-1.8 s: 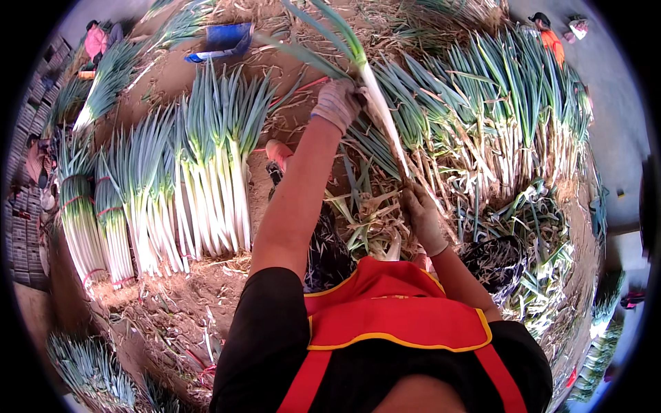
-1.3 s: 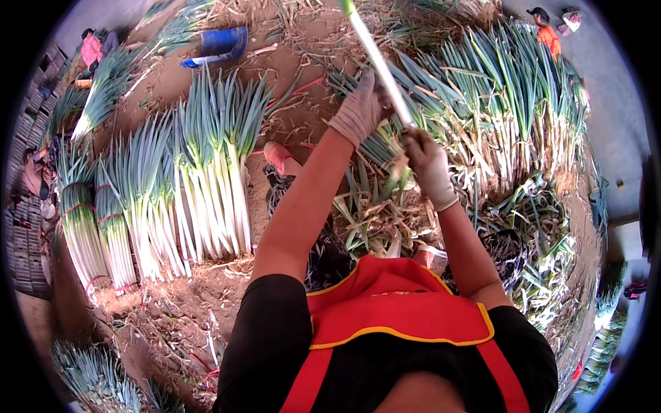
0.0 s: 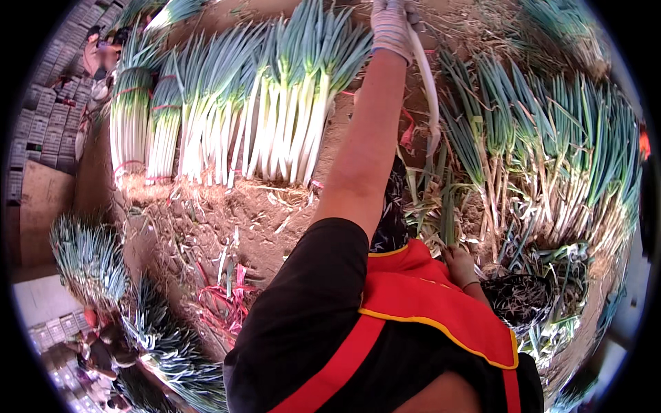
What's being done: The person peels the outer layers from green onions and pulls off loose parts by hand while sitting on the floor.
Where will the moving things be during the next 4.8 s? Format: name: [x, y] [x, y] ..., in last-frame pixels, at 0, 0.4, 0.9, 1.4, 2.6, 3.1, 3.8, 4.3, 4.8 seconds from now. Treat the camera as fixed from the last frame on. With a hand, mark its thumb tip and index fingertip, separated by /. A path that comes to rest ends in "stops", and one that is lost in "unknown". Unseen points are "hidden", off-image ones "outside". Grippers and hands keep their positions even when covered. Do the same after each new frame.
green onion with long white stalk: [418, 52] [428, 63] [283, 77] [291, 112] hidden hidden hidden hidden hidden
green onion with a folded pale leaf: hidden hidden hidden hidden [483, 122] [494, 115] [471, 98] [521, 86] [536, 66]
left hand: outside [392, 8]/[397, 9] [282, 22]/[283, 27] [291, 139]/[284, 123] [391, 71]/[389, 65] [494, 92]/[498, 90] [472, 51]/[475, 52] [517, 111]/[513, 108] [485, 189]/[479, 178]
right hand: [447, 248]/[451, 245] [452, 160]/[446, 152] [445, 223]/[448, 228] [445, 233]/[449, 240] [493, 159]/[486, 164] [483, 188]/[485, 184] [469, 200]/[466, 194] [531, 171]/[514, 162] [560, 147]/[548, 134]

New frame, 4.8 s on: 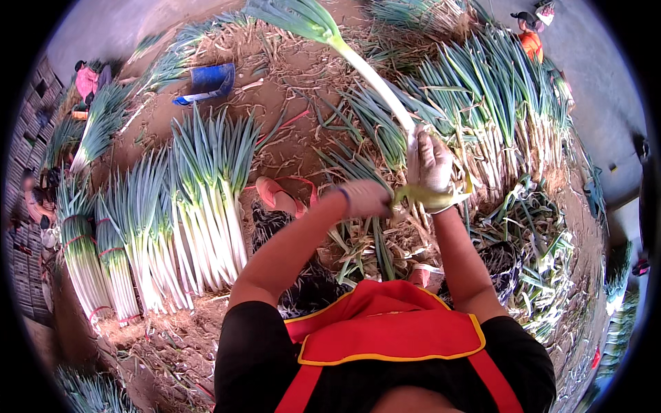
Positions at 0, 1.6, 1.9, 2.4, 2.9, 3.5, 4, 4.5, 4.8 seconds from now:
green onion with a folded pale leaf: [377, 83] [275, 142] [139, 206] hidden hidden hidden hidden hidden hidden
green onion with fanned leaves: hidden hidden hidden [378, 204] [399, 205] [365, 150] [359, 156] [362, 158] [343, 150]
left hand: [388, 212]/[381, 205] [279, 116]/[280, 117] [144, 178]/[131, 177] [337, 138]/[335, 133] [349, 152]/[344, 145] [354, 132]/[356, 134] [354, 130]/[356, 127] [361, 127]/[362, 124] [330, 114]/[334, 114]
right hand: [430, 136]/[416, 133] [435, 258]/[427, 250] [411, 259]/[408, 261] [374, 261]/[373, 260] [416, 236]/[422, 233] [373, 198]/[380, 188] [361, 138]/[362, 133] [375, 140]/[374, 136] [371, 185]/[372, 184]

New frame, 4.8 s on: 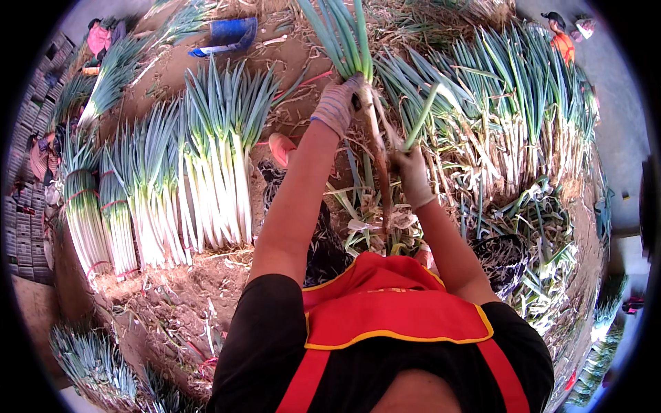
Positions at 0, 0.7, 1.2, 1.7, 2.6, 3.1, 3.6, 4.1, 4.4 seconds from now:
green onion with fanned leaves: [370, 114] [378, 116] [380, 118] [368, 80] [337, 113] [328, 121] [329, 108] [300, 87] [194, 122]
left hand: [361, 75]/[364, 76] [370, 77]/[373, 75] [363, 79]/[366, 77] [410, 160]/[417, 158] [318, 68]/[323, 72] [305, 76]/[310, 80] [298, 70]/[303, 75] [263, 53]/[267, 54] [182, 87]/[185, 87]
right hand: [393, 155]/[394, 155] [387, 114]/[388, 113] [425, 177]/[409, 177] [415, 142]/[406, 146] [385, 185]/[383, 176] [439, 260]/[434, 253] [425, 212]/[425, 191] [404, 215]/[403, 217] [404, 221]/[403, 217]

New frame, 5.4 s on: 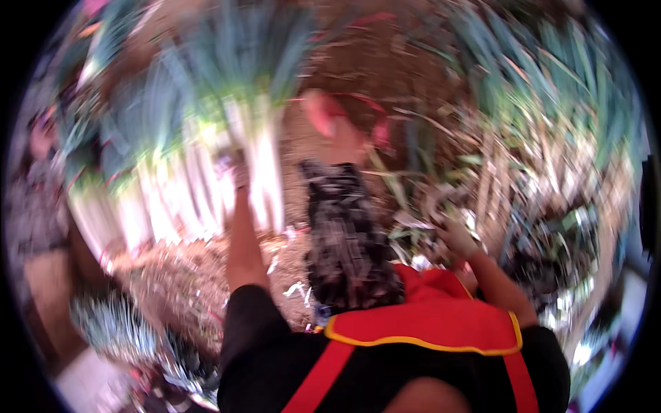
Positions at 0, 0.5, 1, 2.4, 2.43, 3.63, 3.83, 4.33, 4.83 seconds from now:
green onion with thick stalk and dry skin: hidden [481, 153] [508, 163] [479, 124] [483, 124] [474, 125] [462, 117] [430, 115] [418, 79]
left hand: [243, 162]/[234, 151] [231, 137]/[208, 128] [466, 97]/[459, 84] [475, 58]/[471, 52] [475, 57]/[471, 52] [465, 31]/[471, 49] [454, 33]/[462, 47] [374, 14]/[385, 26] outside
right hand: [436, 234]/[438, 227] [465, 201]/[469, 203] [482, 225]/[476, 221] [481, 236]/[465, 229] [483, 237]/[466, 232] [490, 200]/[488, 190] [506, 185]/[502, 167] [464, 291]/[463, 280] [484, 276]/[486, 269]

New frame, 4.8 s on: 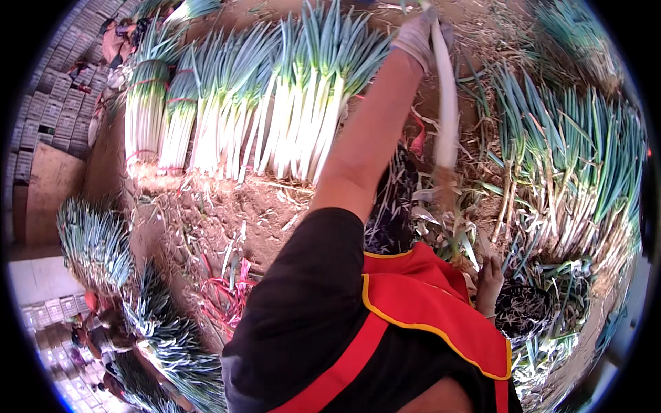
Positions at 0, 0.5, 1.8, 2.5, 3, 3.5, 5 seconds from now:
green onion with thick stalk and dry skin: [446, 77] [333, 84] hidden hidden hidden hidden hidden
green onion with brown outer skin: hidden hidden [502, 192] [504, 152] [502, 169] [476, 120] [506, 121]
left hand: [429, 9]/[435, 17] [340, 58]/[340, 57] [320, 100]/[306, 92] [471, 105]/[470, 96] [509, 126]/[511, 119] [483, 74]/[480, 68] [508, 92]/[508, 92]
right hand: [484, 261]/[486, 256] [460, 243]/[458, 246] [492, 226]/[501, 227] [495, 190]/[484, 190] [510, 144]/[521, 142] [445, 232]/[445, 232] [498, 145]/[511, 141]

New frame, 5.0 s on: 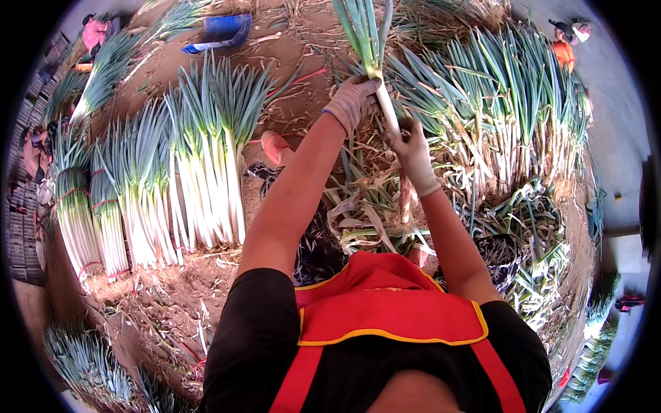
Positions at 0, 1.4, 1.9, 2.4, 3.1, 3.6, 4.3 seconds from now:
green onion with brown outer skin: [386, 106] [356, 120] [374, 116] [329, 75] [216, 170] [228, 189] hidden
slender green onion with tan skin: [417, 149] [417, 149] [417, 149] [417, 149] [417, 149] [417, 149] [426, 161]
left hand: [377, 79]/[380, 77] [317, 64]/[329, 68] [374, 90]/[375, 96] [322, 64]/[322, 67] [217, 172]/[219, 172] [236, 199]/[228, 191] [230, 197]/[222, 192]
right hand: [386, 133]/[400, 121] [386, 199]/[379, 185] [395, 144]/[384, 166] [398, 226]/[395, 228] [382, 232]/[383, 237] [385, 228]/[386, 232] [435, 206]/[436, 206]

